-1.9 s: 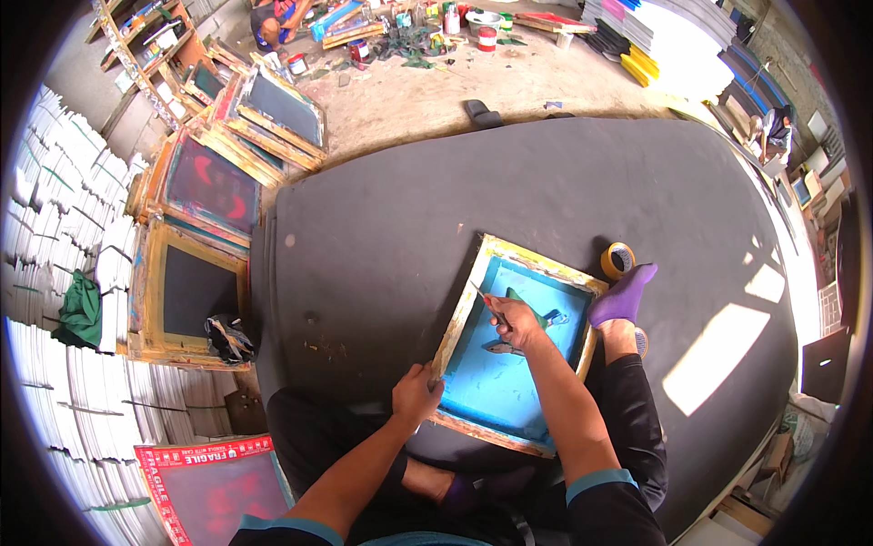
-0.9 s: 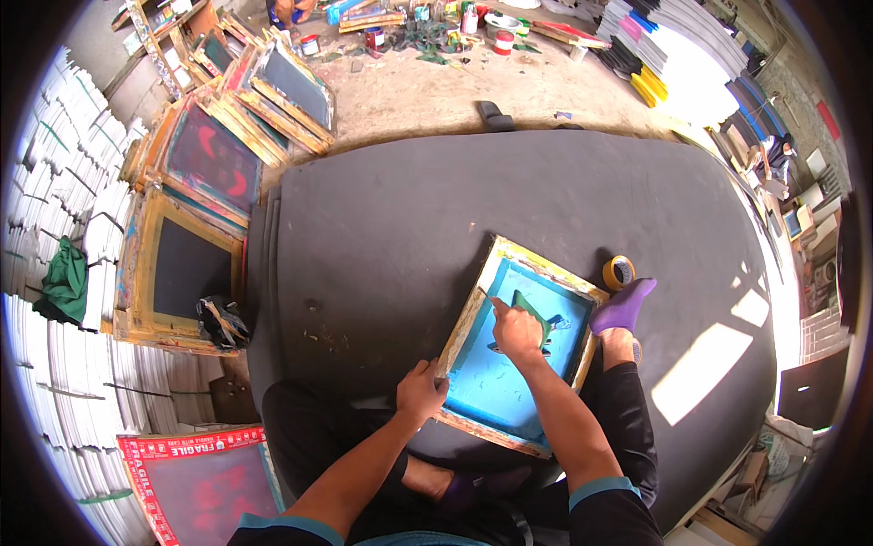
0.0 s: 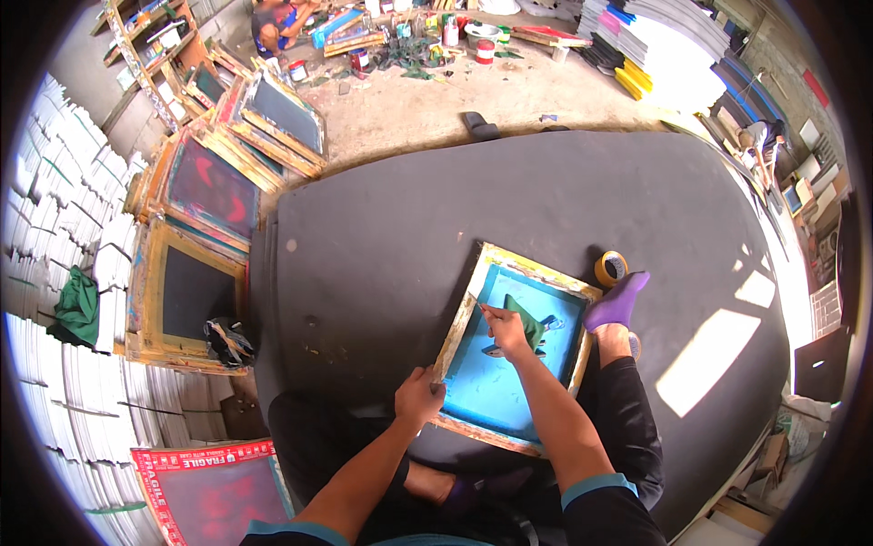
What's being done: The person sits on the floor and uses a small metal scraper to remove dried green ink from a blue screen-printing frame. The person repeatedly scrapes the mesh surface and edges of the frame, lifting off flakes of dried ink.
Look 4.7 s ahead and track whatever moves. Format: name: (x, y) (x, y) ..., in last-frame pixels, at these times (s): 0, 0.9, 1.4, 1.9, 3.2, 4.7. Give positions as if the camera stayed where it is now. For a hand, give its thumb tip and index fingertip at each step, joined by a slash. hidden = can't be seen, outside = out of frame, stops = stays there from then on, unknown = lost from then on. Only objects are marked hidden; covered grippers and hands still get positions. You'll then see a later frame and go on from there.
red-handled metal scraper: (480, 304) (487, 384) (480, 381) (481, 317) (481, 316) (492, 312)
blue screen-printing frame: (511, 351) (517, 362) (506, 375) stops
left hand: (444, 385)/(434, 369) (444, 392)/(433, 380) (436, 395)/(422, 380) (433, 399)/(422, 382) stops
right hand: (484, 312)/(483, 306) (485, 401)/(499, 396) (475, 391)/(488, 385) (487, 335)/(487, 320) (491, 338)/(490, 321) (496, 324)/(494, 312)

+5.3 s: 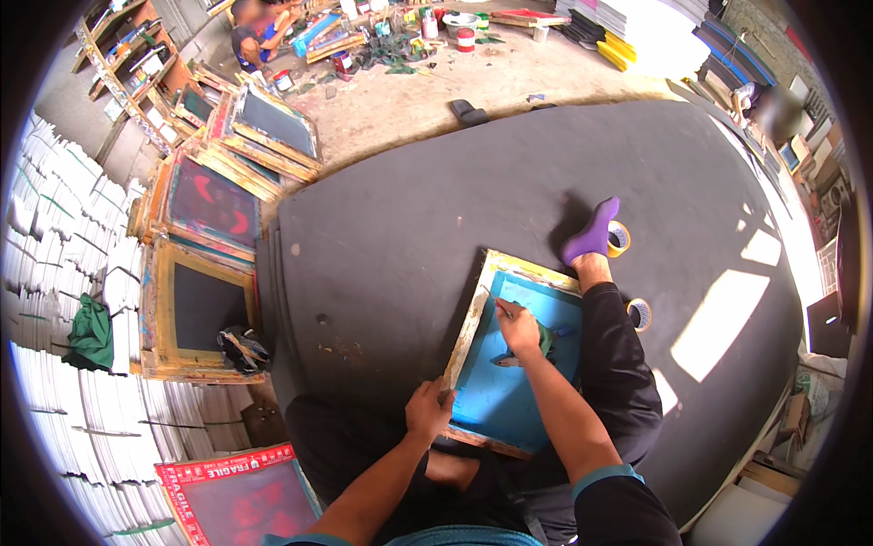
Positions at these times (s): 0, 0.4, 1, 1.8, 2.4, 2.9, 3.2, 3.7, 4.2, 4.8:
red-handled metal scraper: (495, 299) (503, 295) (500, 302) (500, 310) (497, 294) (487, 300) (490, 309) (458, 330) (491, 346) (490, 356)
left hand: (454, 394)/(441, 379) (448, 386)/(437, 376) (474, 291)/(468, 283) (466, 284)/(462, 283) (469, 285)/(467, 283) (473, 242)/(463, 249) (458, 291)/(448, 296) (425, 336)/(427, 321) (422, 339)/(397, 315) (451, 360)/(438, 355)
right hand: (500, 309)/(500, 301) (501, 297)/(501, 290) (498, 308)/(502, 307) (496, 316)/(501, 313) (479, 300)/(497, 301) (472, 305)/(487, 307) (479, 319)/(491, 317) (454, 341)/(463, 336) (486, 354)/(495, 348) (483, 369)/(496, 361)

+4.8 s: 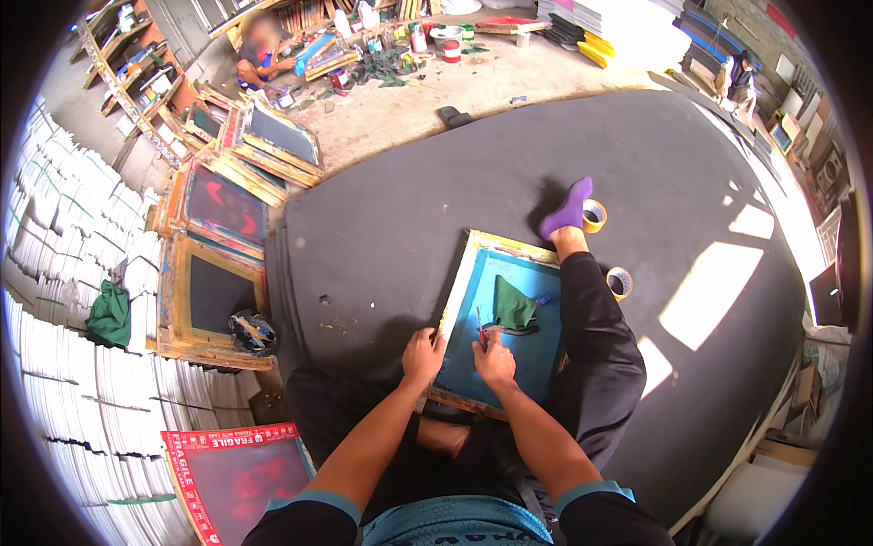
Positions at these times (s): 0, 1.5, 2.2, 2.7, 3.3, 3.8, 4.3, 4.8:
red-handled metal scraper: (482, 332) (477, 337) (476, 337) (478, 325) (487, 281) (483, 278) (484, 279) (479, 261)
left hand: (444, 335)/(433, 332) (444, 306)/(443, 313) (451, 303)/(445, 306) (451, 348)/(436, 336) (448, 365)/(436, 351) stops
right hand: (475, 343)/(488, 337) (470, 348)/(482, 346) (468, 347)/(480, 345) (472, 330)/(479, 324) (486, 291)/(488, 281) (484, 291)/(485, 282) (485, 290)/(485, 279) (485, 276)/(484, 266)

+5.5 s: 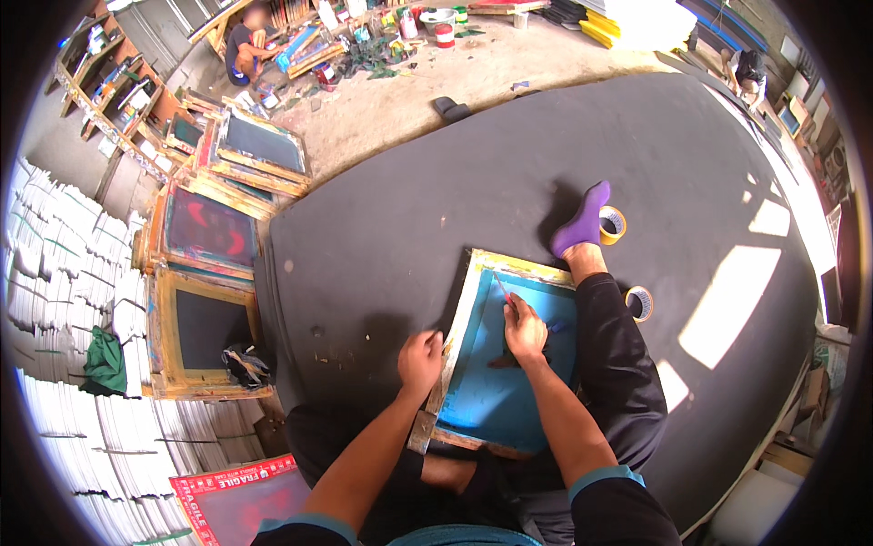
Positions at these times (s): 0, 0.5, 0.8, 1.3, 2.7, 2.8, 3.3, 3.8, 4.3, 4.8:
red-handled metal scraper: (506, 295) (505, 298) (504, 297) (502, 298) (493, 309) (492, 307) (484, 298) (482, 345) (457, 413) (455, 413)
left hand: (440, 335)/(434, 336) (457, 292)/(453, 285) (458, 289)/(454, 285) (447, 283)/(444, 281) (459, 376)/(445, 362) (456, 386)/(442, 370) (452, 392)/(438, 374) (454, 392)/(438, 375) (449, 422)/(429, 408) (448, 423)/(435, 412)
right hand: (507, 308)/(512, 295) (507, 310)/(514, 302) (506, 310)/(512, 299) (504, 312)/(510, 301) (497, 323)/(500, 308) (495, 319)/(497, 305) (492, 307)/(488, 301) (485, 364)/(486, 350) (470, 429)/(465, 414) (468, 429)/(462, 411)

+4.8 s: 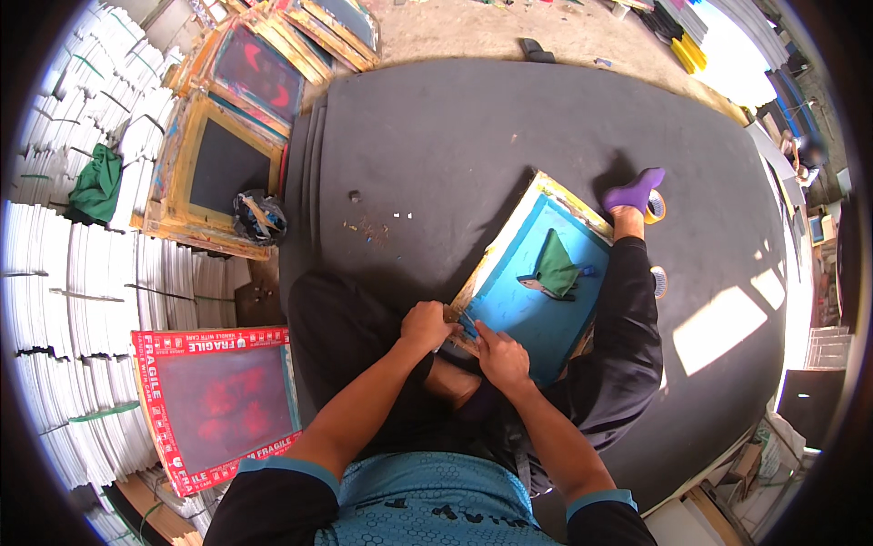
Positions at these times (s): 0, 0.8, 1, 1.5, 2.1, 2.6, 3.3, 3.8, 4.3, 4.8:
red-handled metal scraper: (472, 321) (469, 321) (470, 321) (479, 311) (478, 312) (481, 313) (478, 309) (474, 311) (489, 301) (481, 300)
left hand: (459, 330)/(447, 316) (452, 337)/(447, 320) (453, 338)/(448, 321) (458, 329)/(443, 314) (460, 330)/(444, 315) (457, 329)/(444, 316) (457, 328)/(446, 316) (460, 324)/(445, 314) (465, 321)/(447, 302) (472, 305)/(456, 294)
right hand: (479, 341)/(478, 321) (479, 336)/(477, 320) (479, 335)/(475, 321) (488, 329)/(486, 314) (481, 332)/(482, 313) (481, 326)/(480, 310) (484, 321)/(481, 308) (485, 312)/(477, 309) (496, 320)/(496, 305) (488, 318)/(488, 304)

